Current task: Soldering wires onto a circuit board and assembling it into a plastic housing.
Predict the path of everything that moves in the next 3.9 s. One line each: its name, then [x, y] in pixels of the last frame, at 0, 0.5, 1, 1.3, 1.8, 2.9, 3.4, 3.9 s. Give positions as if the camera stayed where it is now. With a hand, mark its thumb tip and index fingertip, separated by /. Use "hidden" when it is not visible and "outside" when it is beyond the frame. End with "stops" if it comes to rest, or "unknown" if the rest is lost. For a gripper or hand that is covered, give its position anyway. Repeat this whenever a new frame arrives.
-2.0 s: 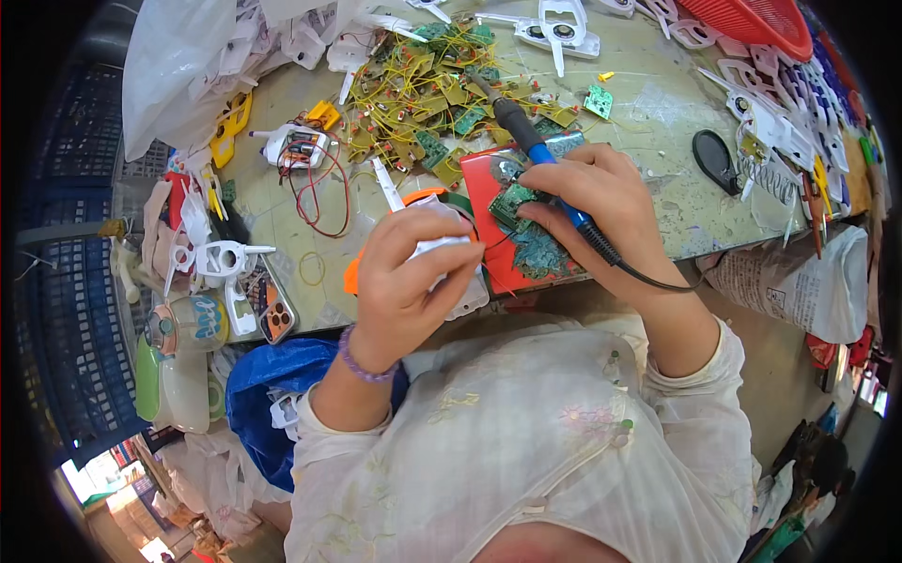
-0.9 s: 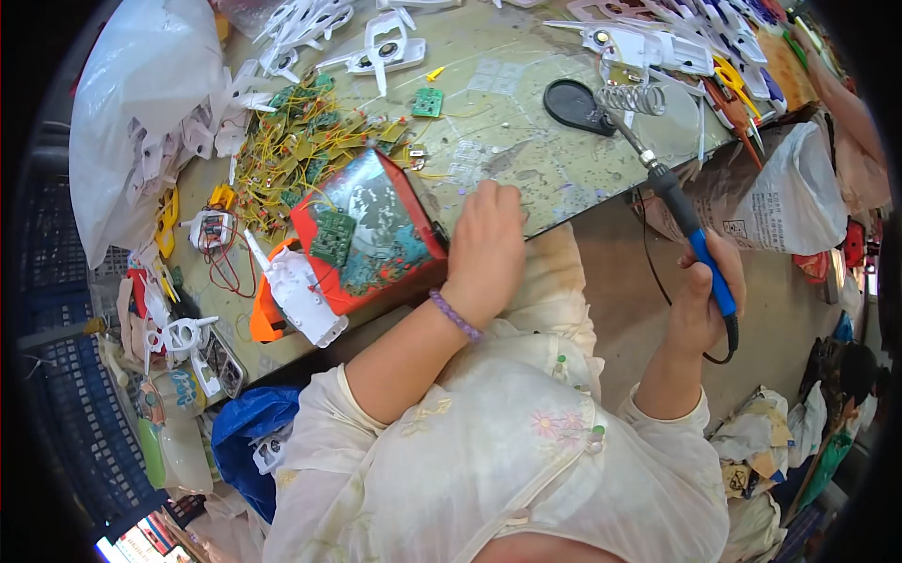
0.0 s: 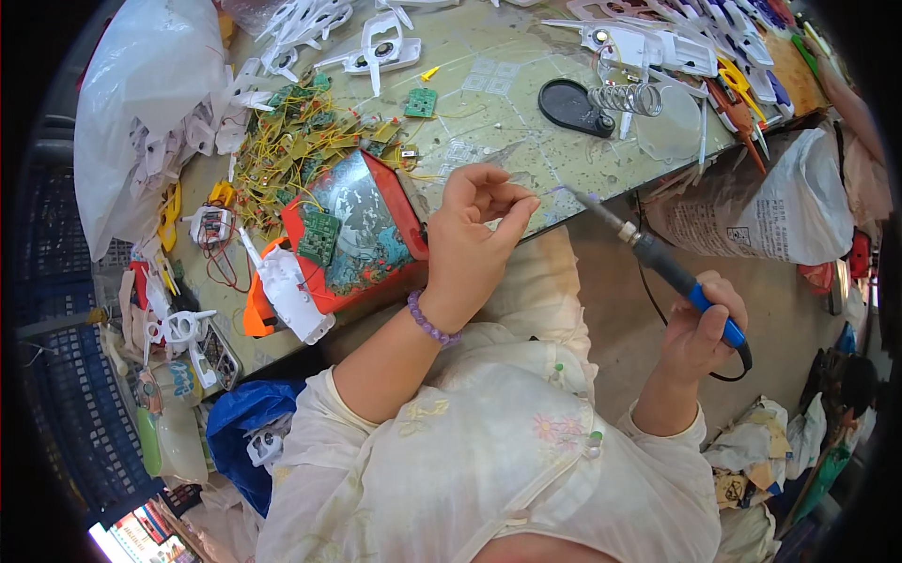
soldering iron with blue and black handle: [662, 263] [660, 267] [666, 262] [670, 260] [685, 220] [563, 218] [502, 244] [468, 222]
left hand: [528, 205]/[500, 172] [536, 204]/[506, 185] [536, 203]/[509, 190] [534, 199]/[513, 192] [471, 339]/[494, 317] [350, 323]/[344, 306] [317, 280]/[299, 272] [314, 268]/[298, 266]

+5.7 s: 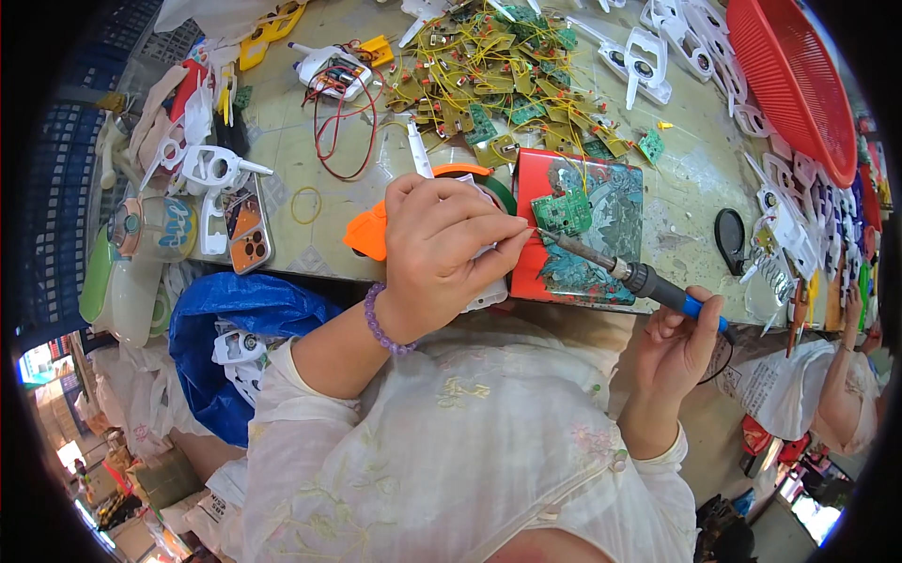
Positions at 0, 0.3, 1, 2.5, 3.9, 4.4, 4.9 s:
soldering iron with blue and black handle: [653, 286] [652, 285] [688, 312] [556, 154] [652, 319] [651, 327] [650, 336]
green circuit board with yellow wires: [561, 214] [561, 214] [561, 214] [550, 221] [538, 215] stops
left hand: [510, 232]/[513, 224] [509, 232]/[513, 223] [524, 250]/[528, 241] [503, 255]/[528, 239] [503, 264]/[526, 248] stops
right hand: [722, 304]/[690, 286] [723, 303]/[693, 291] [742, 362]/[724, 329] [570, 241]/[560, 209] [682, 363]/[684, 339] [667, 373]/[676, 353] [653, 387]/[671, 370]

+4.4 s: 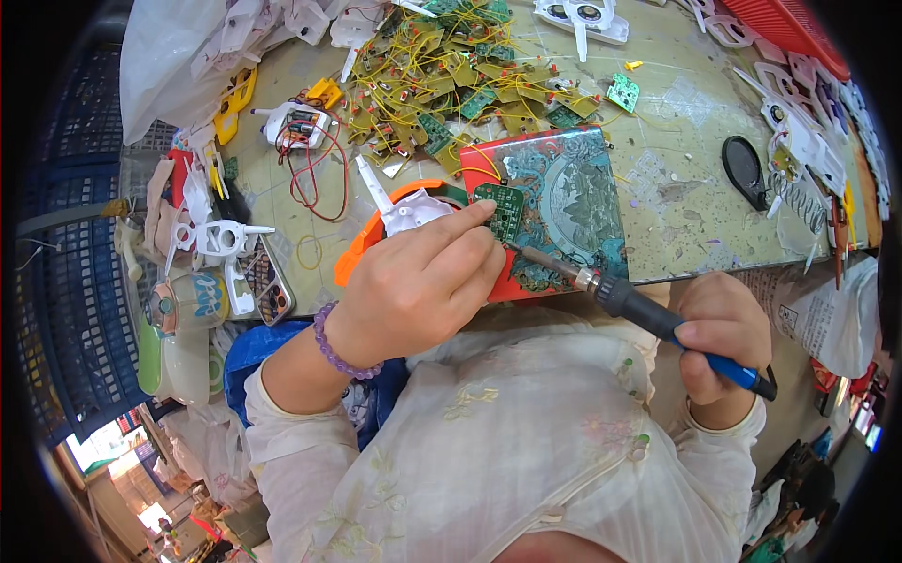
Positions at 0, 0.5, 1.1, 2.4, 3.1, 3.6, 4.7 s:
soldering iron with blue and black handle: [641, 310] [635, 323] [653, 329] [814, 219] stops
green circuit board with yellow wires: [498, 211] [498, 210] [497, 215] [500, 206] [434, 226] hidden hidden
white front housing with speaker: [588, 13] [588, 13] [588, 13] [588, 13] [588, 13] [588, 13] [547, 223]
left hand: [477, 272]/[492, 251] [474, 272]/[493, 250] [477, 267]/[488, 251] [524, 218]/[478, 183] [446, 258]/[412, 208] [392, 233]/[377, 207] [444, 237]/[435, 221]
right hand: [675, 356]/[681, 332] [661, 374]/[674, 354] [673, 379]/[685, 355] [763, 260]/[773, 256] [445, 184]/[435, 162] [475, 102]/[471, 83] [524, 114]/[540, 85]

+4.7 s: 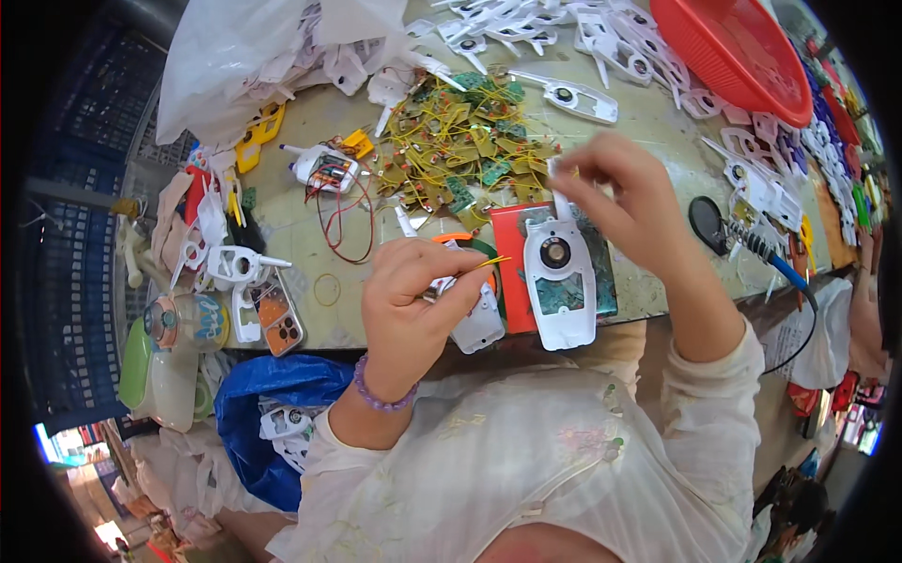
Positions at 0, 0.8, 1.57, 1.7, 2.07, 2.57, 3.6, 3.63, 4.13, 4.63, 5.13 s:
soldering iron with blue and black handle: [765, 252] [765, 252] [765, 252] [765, 252] [765, 252] [765, 252] [792, 397] [768, 398] [660, 367] [656, 362] [663, 357]
white front housing with speaker: [558, 270] [563, 272] [581, 269] [577, 258] [557, 251] [558, 240] [560, 250] stops
left hand: [478, 279]/[474, 265] [528, 266]/[529, 255] [483, 281]/[483, 264] [498, 295]/[499, 278] [529, 290]/[530, 281] [536, 292]/[543, 285] [540, 293]/[538, 289] [540, 292]/[538, 288] [547, 294]/[549, 284] [547, 291]/[542, 291] [547, 292]/[543, 292]
right hand: [550, 187]/[560, 165] [721, 268]/[723, 258] [604, 251]/[601, 245] [582, 233]/[571, 226] [564, 230]/[558, 208] [588, 289]/[592, 257] [819, 451]/[816, 430] [801, 452]/[799, 430] [688, 433]/[699, 392] [686, 423]/[697, 386] [700, 417]/[706, 384]

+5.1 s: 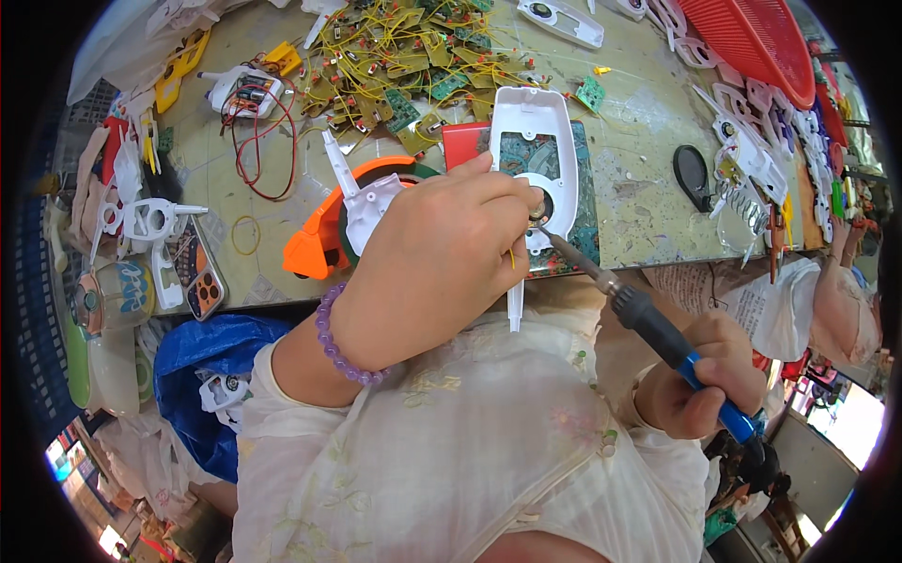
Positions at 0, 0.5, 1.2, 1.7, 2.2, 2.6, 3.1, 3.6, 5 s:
soldering iron with blue and black handle: [653, 327] [709, 320] [712, 309] [711, 302] [685, 323] [678, 322] [669, 322] [680, 333] [758, 228]
white back housing with antenna: [372, 211] [372, 211] [372, 211] [372, 211] [372, 211] [372, 211] [372, 211] [372, 211] [398, 264]
left hand: [514, 234]/[509, 235] [512, 239]/[516, 228] [491, 241]/[518, 236] [487, 229]/[501, 208] [507, 241]/[511, 235] [507, 241]/[513, 239] unknown
right hand: [701, 413]/[705, 369] [751, 382]/[739, 351] [741, 359]/[735, 335] [744, 358]/[734, 332] [717, 390]/[711, 355] [703, 392]/[700, 353] [680, 392]/[687, 362] [703, 411]/[705, 376] [524, 293]/[502, 282]

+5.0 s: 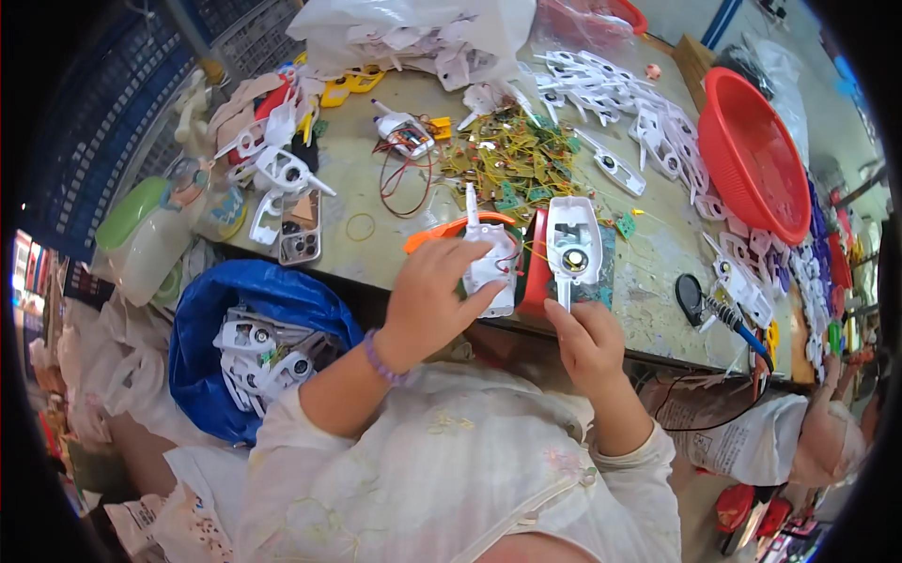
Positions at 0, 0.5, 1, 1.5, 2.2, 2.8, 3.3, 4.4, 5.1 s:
white back housing with antenna: [490, 269] [474, 276] [466, 272] [467, 298] [235, 317] [241, 333] hidden hidden hidden
white front housing with speaker: [574, 248] [505, 257] [505, 254] [479, 285] [235, 315] [245, 332] hidden hidden hidden
left hand: [494, 279]/[483, 258] [480, 248]/[474, 238] [473, 243]/[461, 225] [482, 287]/[460, 236] [244, 330]/[230, 302] [244, 330]/[229, 308] [446, 112]/[441, 97] [468, 319]/[473, 288] [432, 346]/[435, 344]
right hand: [556, 328]/[549, 303] [446, 216]/[426, 189] [488, 190]/[493, 178] [481, 204]/[485, 184] [473, 416]/[455, 373] [477, 387]/[469, 351] [538, 367]/[538, 346] [521, 276]/[506, 246] [643, 223]/[643, 219]

